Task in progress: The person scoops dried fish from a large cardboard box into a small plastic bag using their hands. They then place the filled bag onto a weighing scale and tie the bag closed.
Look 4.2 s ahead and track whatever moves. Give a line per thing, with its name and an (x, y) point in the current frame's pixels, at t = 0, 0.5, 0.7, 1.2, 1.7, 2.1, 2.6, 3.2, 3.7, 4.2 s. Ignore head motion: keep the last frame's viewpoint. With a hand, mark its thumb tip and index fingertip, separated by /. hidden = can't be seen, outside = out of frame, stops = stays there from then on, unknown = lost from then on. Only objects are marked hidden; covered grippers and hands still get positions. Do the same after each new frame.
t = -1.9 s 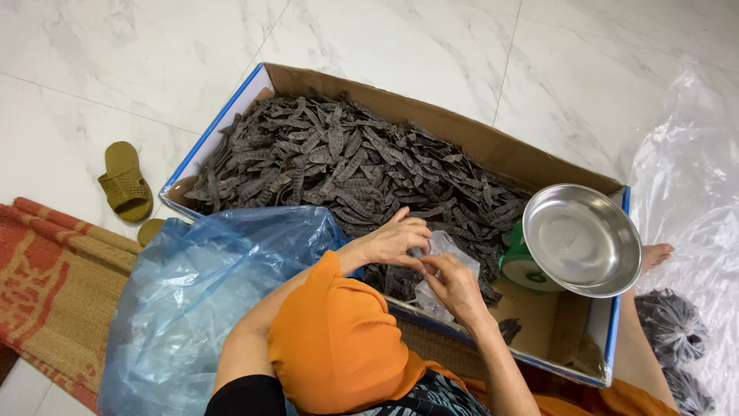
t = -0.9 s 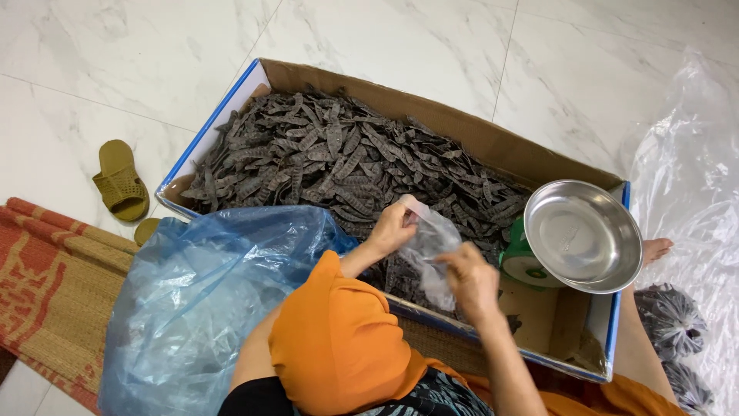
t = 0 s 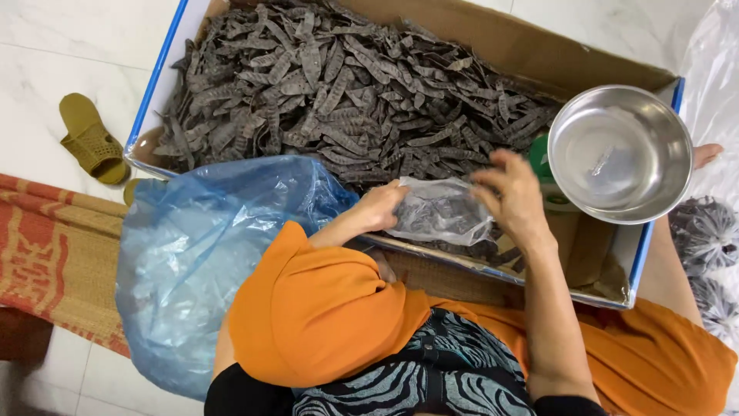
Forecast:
small clear plastic bag: (441, 213) (463, 224) (459, 225) (441, 228) (444, 209) (429, 238) (430, 228) (423, 236) (423, 235) (445, 234)
handful of dark dried pieces: hidden hidden hidden (382, 141) (428, 205) hidden hidden hidden hidden hidden
handful of dark dried pieces: hidden hidden hidden hidden hidden hidden hidden hidden (364, 148) (432, 154)
left hand: (392, 216)/(408, 187) (409, 235)/(424, 209) (409, 232)/(423, 206) (414, 230)/(427, 203) (410, 218)/(422, 181) (409, 235)/(429, 205) (412, 233)/(417, 220) (414, 235)/(419, 223) (415, 232)/(416, 222) (412, 230)/(428, 198)
right hand: (473, 190)/(476, 172) (351, 196)/(336, 126) (355, 182)/(340, 143) (383, 159)/(383, 142) (445, 217)/(440, 201) (424, 211)/(422, 202) (349, 143)/(343, 133) (365, 145)/(357, 137) (355, 168)/(357, 149) (423, 157)/(426, 148)

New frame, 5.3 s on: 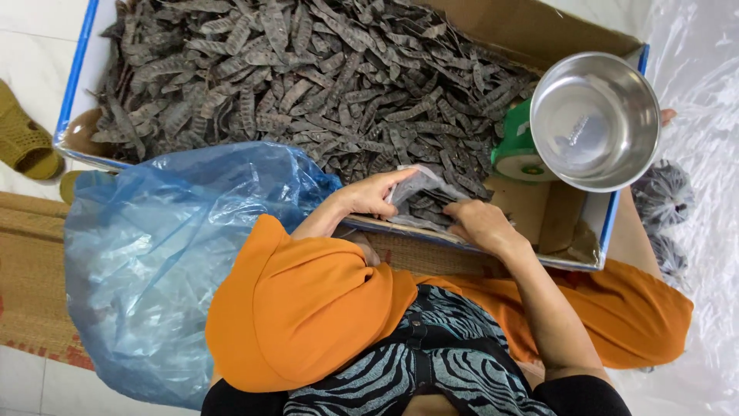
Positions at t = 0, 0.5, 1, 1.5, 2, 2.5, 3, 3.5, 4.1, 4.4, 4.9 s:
small clear plastic bag: (427, 199) (441, 197) (410, 205) (434, 195) (410, 202) (423, 200) (419, 200) (421, 205) (426, 203) (422, 200) (429, 197)
handful of dark dried pieces: hidden hidden (343, 116) (328, 135) (342, 103) (423, 153) hidden hidden hidden hidden hidden
handful of dark dried pieces: hidden hidden hidden hidden hidden hidden hidden hidden hidden (391, 136) (421, 113)
left hand: (391, 212)/(417, 169) (385, 213)/(400, 183) (389, 214)/(407, 173) (386, 213)/(404, 171) (388, 210)/(406, 165) (391, 201)/(404, 154) (388, 210)/(411, 163) (391, 215)/(413, 175) (387, 213)/(414, 172) (387, 211)/(414, 170) (390, 207)/(411, 162)
right hand: (451, 229)/(447, 210) (324, 160)/(311, 150) (352, 137)/(357, 125) (317, 162)/(327, 124) (347, 111)/(350, 94) (421, 167)/(419, 150) (431, 202)/(427, 183) (376, 153)/(359, 124) (399, 127)/(406, 117) (389, 164)/(396, 119) (417, 132)/(420, 112)

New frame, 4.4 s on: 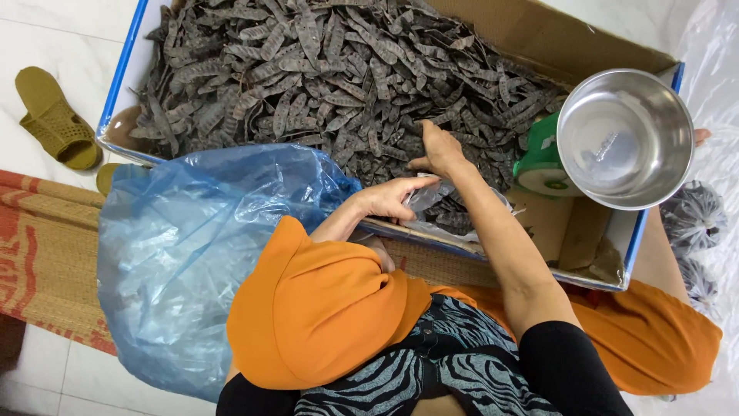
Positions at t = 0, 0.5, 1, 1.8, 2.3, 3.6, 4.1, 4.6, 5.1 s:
handful of dark dried pieces: (416, 141) (448, 119) (469, 185) hidden hidden hidden hidden hidden hidden
handful of dark dried pieces: hidden hidden hidden hidden hidden (445, 128) (449, 206) hidden hidden
left hand: (408, 217)/(438, 176) (411, 213)/(435, 168) (414, 208)/(428, 161) (415, 213)/(439, 163) (419, 218)/(441, 169) (420, 211)/(440, 160) (413, 214)/(444, 163) (415, 221)/(443, 175) (415, 218)/(439, 173)
right hand: (412, 168)/(422, 124) (443, 138)/(447, 118) (460, 197)/(466, 184) (460, 220)/(460, 184) (392, 96)/(375, 79) (435, 138)/(430, 132) (463, 234)/(473, 219) (408, 137)/(388, 122) (392, 136)/(383, 115)

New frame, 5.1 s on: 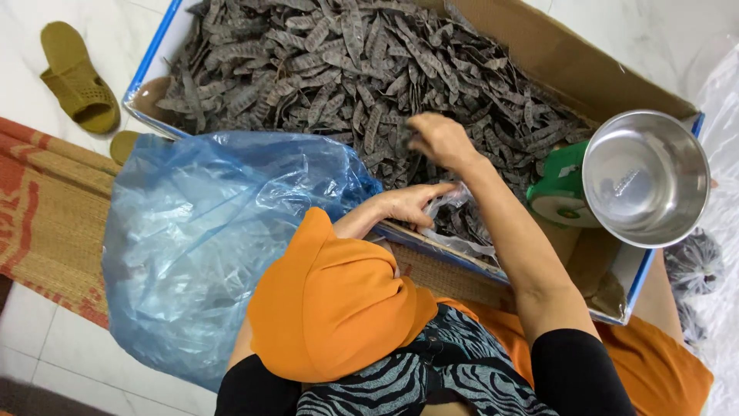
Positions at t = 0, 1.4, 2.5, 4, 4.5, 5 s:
small clear plastic bag: (460, 222) (443, 219) (470, 213) (489, 155) (491, 152) (502, 156)
handful of dark dried pieces: hidden (397, 114) (458, 208) hidden hidden hidden
left hand: (429, 226)/(457, 185) (429, 225)/(454, 183) (433, 214)/(462, 167) (452, 162)/(458, 107) (455, 167)/(460, 114) (461, 172)/(470, 118)
right hand: (416, 143)/(409, 122) (389, 136)/(397, 123) (453, 223)/(468, 197) (483, 217)/(495, 209) (516, 214)/(523, 207) (519, 226)/(528, 223)

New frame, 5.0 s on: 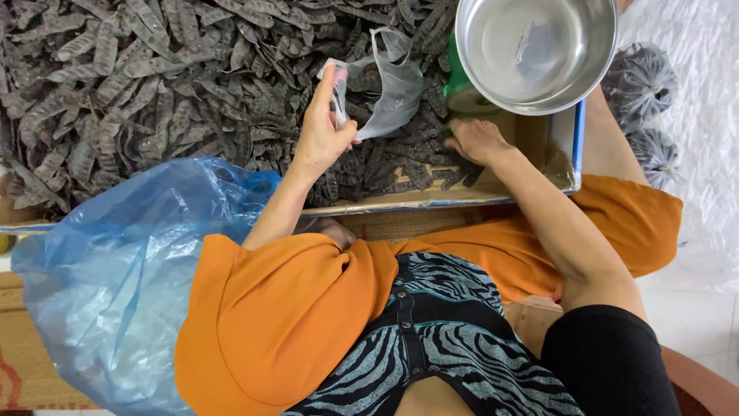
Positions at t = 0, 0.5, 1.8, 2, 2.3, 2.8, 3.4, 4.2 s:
small clear plastic bag: (381, 88) (393, 95) (374, 122) (372, 122) (382, 115) (379, 120) (373, 119) (373, 115)
left hand: (349, 125)/(328, 62) (365, 135)/(360, 67) (349, 127)/(341, 71) (342, 129)/(336, 77) (330, 116)/(324, 67) (339, 116)/(329, 62) (334, 117)/(317, 62) (333, 118)/(317, 58)
right hand: (448, 144)/(457, 135) (456, 161)/(449, 136) (387, 139)/(390, 116) (379, 128)/(377, 79) (418, 122)/(437, 113) (387, 189)/(384, 177) (363, 182)/(337, 144) (348, 167)/(341, 151)

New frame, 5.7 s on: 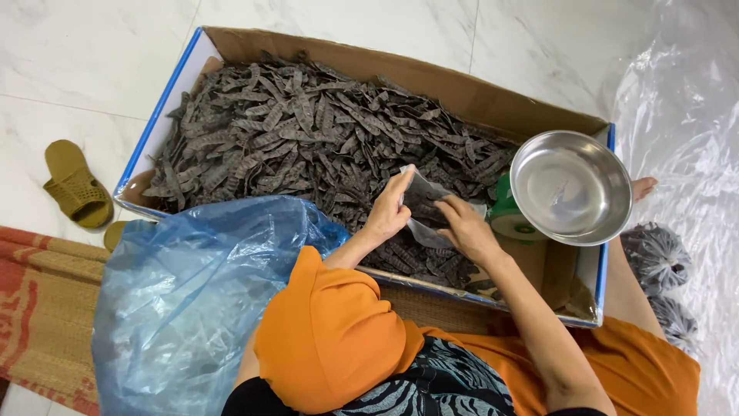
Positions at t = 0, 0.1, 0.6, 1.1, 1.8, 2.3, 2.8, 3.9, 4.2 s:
left hand: (404, 207)/(411, 165) (400, 206)/(408, 165) (407, 200)/(419, 163) (388, 196)/(391, 157) stops
right hand: (441, 233)/(438, 203) (453, 241)/(453, 213) (467, 188)/(464, 182) (466, 230)/(472, 212) (474, 253)/(456, 239) (444, 272)/(439, 248) (436, 274)/(438, 252) (459, 274)/(462, 261) (452, 284)/(455, 268)

